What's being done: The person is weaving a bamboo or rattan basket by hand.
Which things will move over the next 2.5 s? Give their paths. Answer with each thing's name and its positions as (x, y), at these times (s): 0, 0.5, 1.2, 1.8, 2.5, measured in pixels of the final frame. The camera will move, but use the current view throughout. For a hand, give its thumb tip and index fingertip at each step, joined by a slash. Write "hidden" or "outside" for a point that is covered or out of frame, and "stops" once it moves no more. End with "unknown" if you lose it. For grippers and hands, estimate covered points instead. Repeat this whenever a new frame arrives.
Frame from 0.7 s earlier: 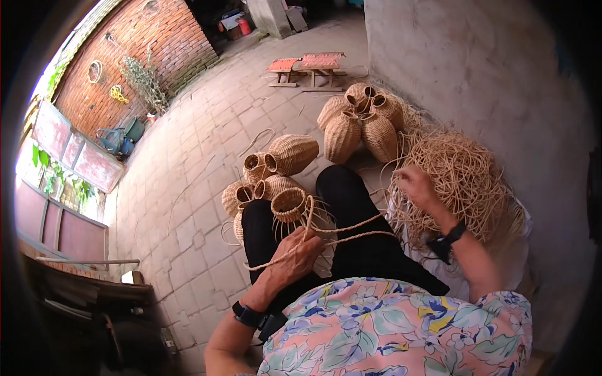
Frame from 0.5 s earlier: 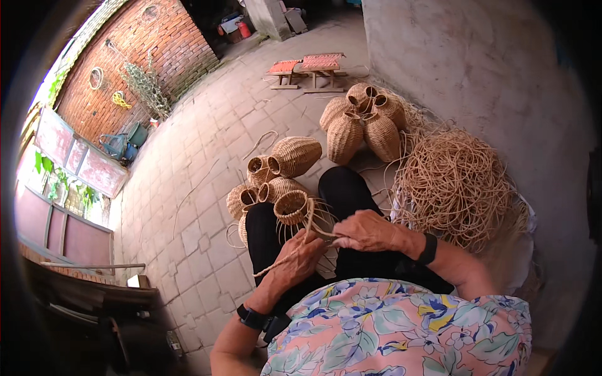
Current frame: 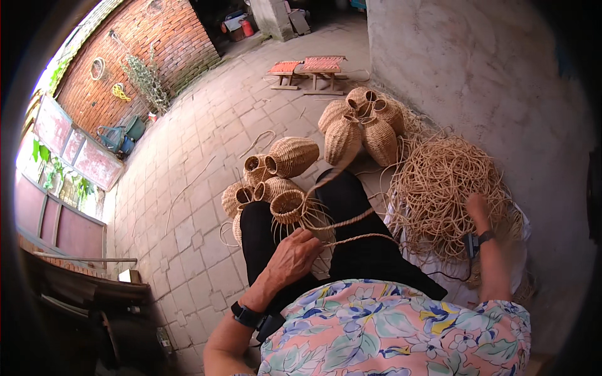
long twisted tan weaving cord: (339, 225) (330, 229) (313, 240) (310, 208) (304, 205)
left hand: (320, 249)/(318, 246) (319, 252)/(318, 248) (324, 272)/(327, 268) (304, 218)/(298, 208) (295, 206)/(288, 195)
right hand: (467, 199)/(471, 201) (354, 230)/(352, 229) (314, 237)/(322, 243) (312, 209)/(316, 210) (307, 203)/(310, 198)

